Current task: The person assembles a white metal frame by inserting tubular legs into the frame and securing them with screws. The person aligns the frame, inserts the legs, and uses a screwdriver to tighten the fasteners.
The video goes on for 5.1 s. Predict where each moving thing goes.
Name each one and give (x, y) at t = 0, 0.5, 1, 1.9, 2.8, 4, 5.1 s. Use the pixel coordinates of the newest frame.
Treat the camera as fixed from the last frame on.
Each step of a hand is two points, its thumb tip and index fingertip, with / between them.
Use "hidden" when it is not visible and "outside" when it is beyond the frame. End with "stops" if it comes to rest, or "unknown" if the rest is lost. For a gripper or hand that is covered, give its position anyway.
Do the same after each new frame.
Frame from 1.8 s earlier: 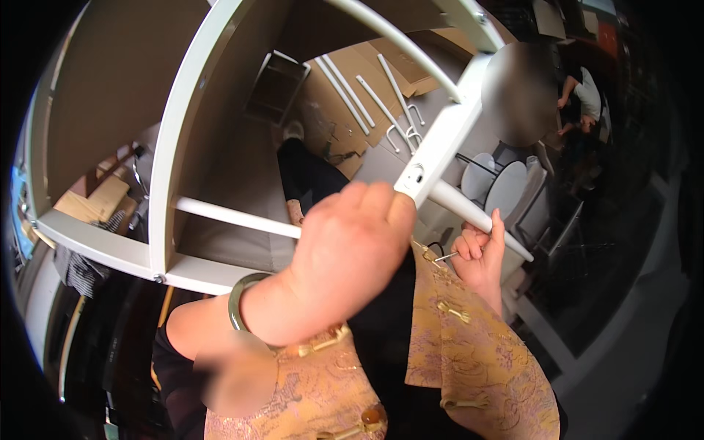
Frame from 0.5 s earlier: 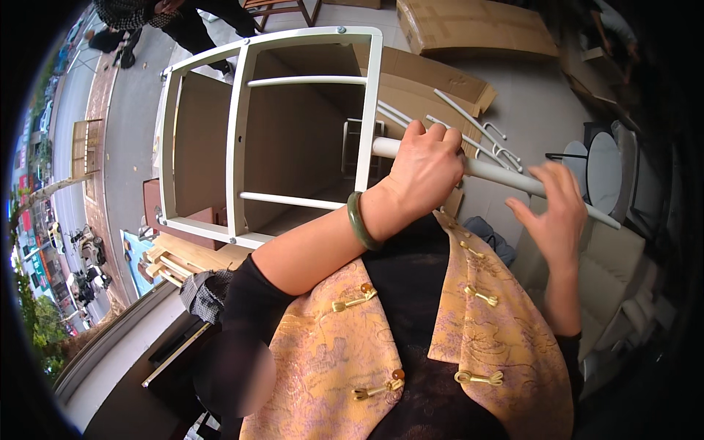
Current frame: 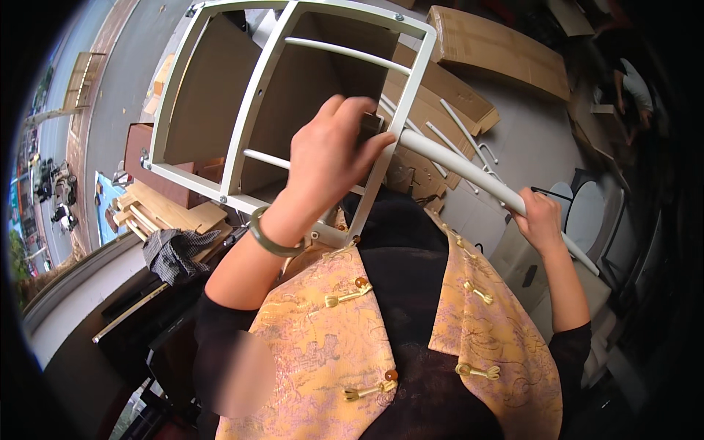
white metal rack frame with grey fabric: (292, 115) (294, 133) (296, 149) (294, 158) (299, 166) (304, 167) (303, 159)
long white metal tube: (495, 187) (496, 187) (504, 198) (508, 204) (508, 202) (513, 205) (506, 204)
left hand: (387, 137)/(375, 116) (413, 162)/(390, 164) (411, 176)/(384, 175) (403, 179)/(376, 169) (395, 192)/(371, 202) (401, 192)/(377, 202) (412, 194)/(385, 198)
right hand: (510, 207)/(524, 202) (516, 218)/(531, 212) (512, 227)/(526, 219) (506, 227)/(518, 221) (504, 224)/(516, 218) (505, 227)/(519, 223) (506, 225)/(521, 223)

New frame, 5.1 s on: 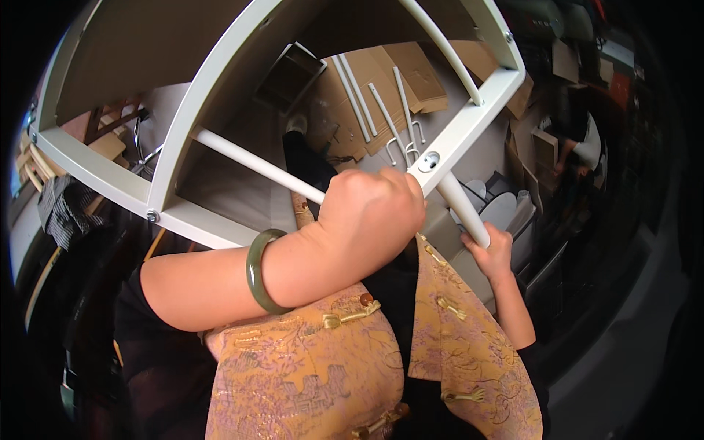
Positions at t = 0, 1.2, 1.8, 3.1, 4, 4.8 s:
white metal rack frame with grey fabric: (269, 110) (255, 95) (251, 89) (292, 25) (246, 59) (225, 41)
long white metal tube: (468, 216) (457, 220) (506, 240) hidden outside outside
left hand: (412, 203)/(384, 203) (389, 194)/(366, 174) (428, 181)/(399, 170) outside (212, 32)/(214, 37) outside
right hand: (463, 237)/(477, 239) (449, 228)/(467, 231) (499, 258)/(519, 260) unknown

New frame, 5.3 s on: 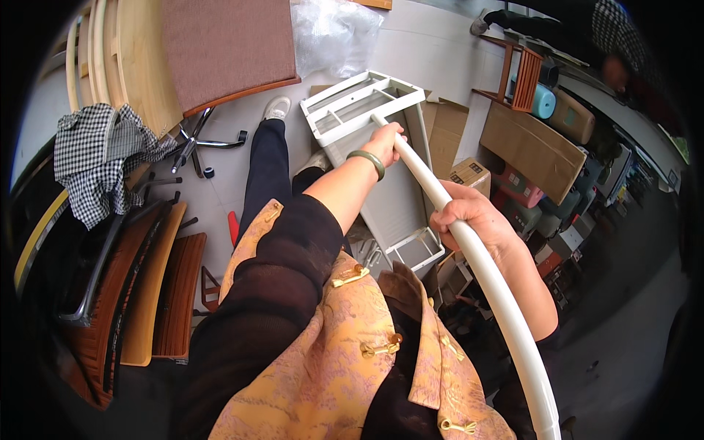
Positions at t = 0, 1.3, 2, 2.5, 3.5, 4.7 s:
white metal rack frame with grey fabric: (385, 187) (394, 176) (402, 164) (400, 168) (392, 193) (381, 187)
long white metal tube: (479, 258) (471, 262) (469, 246) (466, 248) stops
left hand: (402, 128)/(401, 132) (398, 135)/(396, 144) (347, 135)/(345, 141) (246, 69)/(246, 50) (392, 150)/(397, 151) (397, 148)/(400, 157)
right hand: (444, 218)/(424, 195) (441, 183)/(425, 187) (441, 181)/(425, 179) (443, 187)/(417, 178) (481, 250)/(455, 221) (470, 260)/(458, 232)

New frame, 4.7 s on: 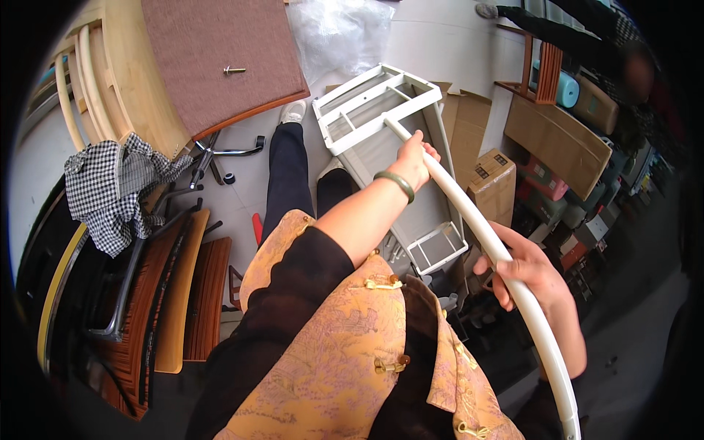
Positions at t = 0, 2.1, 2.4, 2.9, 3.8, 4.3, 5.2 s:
white metal rack frame with grey fabric: (401, 176) (401, 191) (401, 200) (396, 190) (401, 172) (404, 168) (395, 165)
long white metal tube: (495, 249) (504, 255) (483, 241) (470, 216) (460, 197) stops
left hand: (419, 133)/(422, 143) (362, 145)/(350, 133) (360, 138)/(347, 127) (384, 120)/(374, 113) (375, 122)/(366, 125) (373, 127)/(366, 124) (480, 231)/(475, 223)
right hand: (498, 261)/(485, 226) (504, 250)/(498, 245) (480, 286)/(493, 255) (521, 258)/(498, 252) (472, 256)/(477, 235) (508, 250)/(483, 232) (543, 339)/(538, 336)

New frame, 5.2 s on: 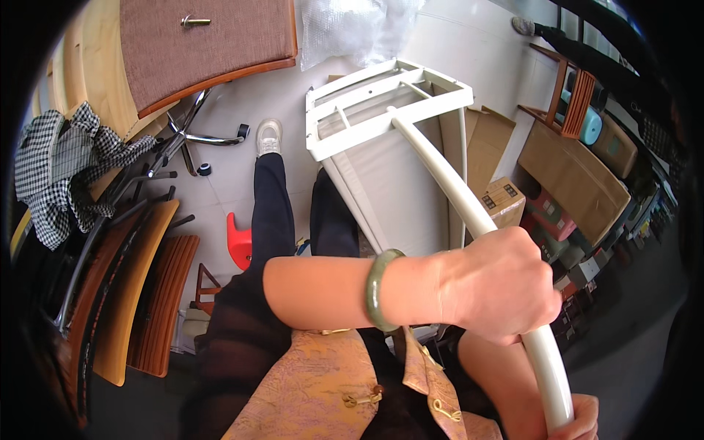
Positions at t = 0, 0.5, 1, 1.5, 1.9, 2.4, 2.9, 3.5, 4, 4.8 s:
white metal rack frame with grey fabric: (401, 187) (395, 185) (394, 182) (395, 184) (396, 184) (396, 179) (394, 180) (392, 169) stops
long white metal tube: (500, 258) (513, 300) (507, 288) (509, 292) (504, 283) (495, 264) (492, 263) (485, 233) (474, 212) (470, 206)
left hand: (515, 313)/(512, 302) (559, 324)/(552, 327) (523, 331)/(524, 323) (554, 315)/(542, 310) (550, 309)/(532, 307) (532, 299)/(523, 291) (541, 286)/(537, 279) (518, 223)/(492, 222) (493, 198)/(468, 198) (495, 194)/(474, 196)

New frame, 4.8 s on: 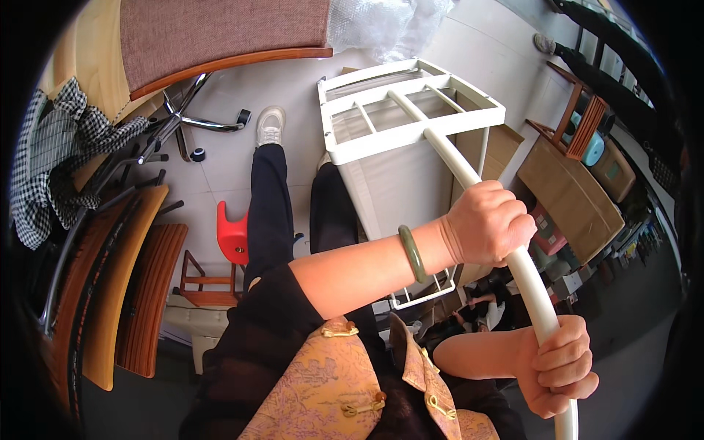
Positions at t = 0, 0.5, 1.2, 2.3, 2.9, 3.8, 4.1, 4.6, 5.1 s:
white metal rack frame with grey fabric: (405, 178) (412, 180) (411, 169) (406, 162) (409, 191) (408, 213) (408, 213) (408, 213) (404, 208)
long white metal tube: (513, 251) (513, 251) (487, 217) (487, 206) (563, 357) (580, 311) (580, 311) (580, 311) (543, 239)
left hand: (525, 231)/(508, 233) (469, 157)/(458, 154) (369, 157)/(368, 134) (371, 91)/(371, 97) (283, 223)/(279, 217) (321, 287)/(314, 280) (358, 246)/(358, 235) (340, 174)/(335, 165) (401, 111)/(404, 94)
right hand: (559, 402)/(553, 390) (566, 402)/(554, 390) (568, 413)/(551, 405) (557, 420)/(543, 396) (569, 349)/(562, 350) (334, 326)/(338, 317) (353, 313)/(354, 309) (301, 297)/(300, 293) (301, 294)/(298, 290)

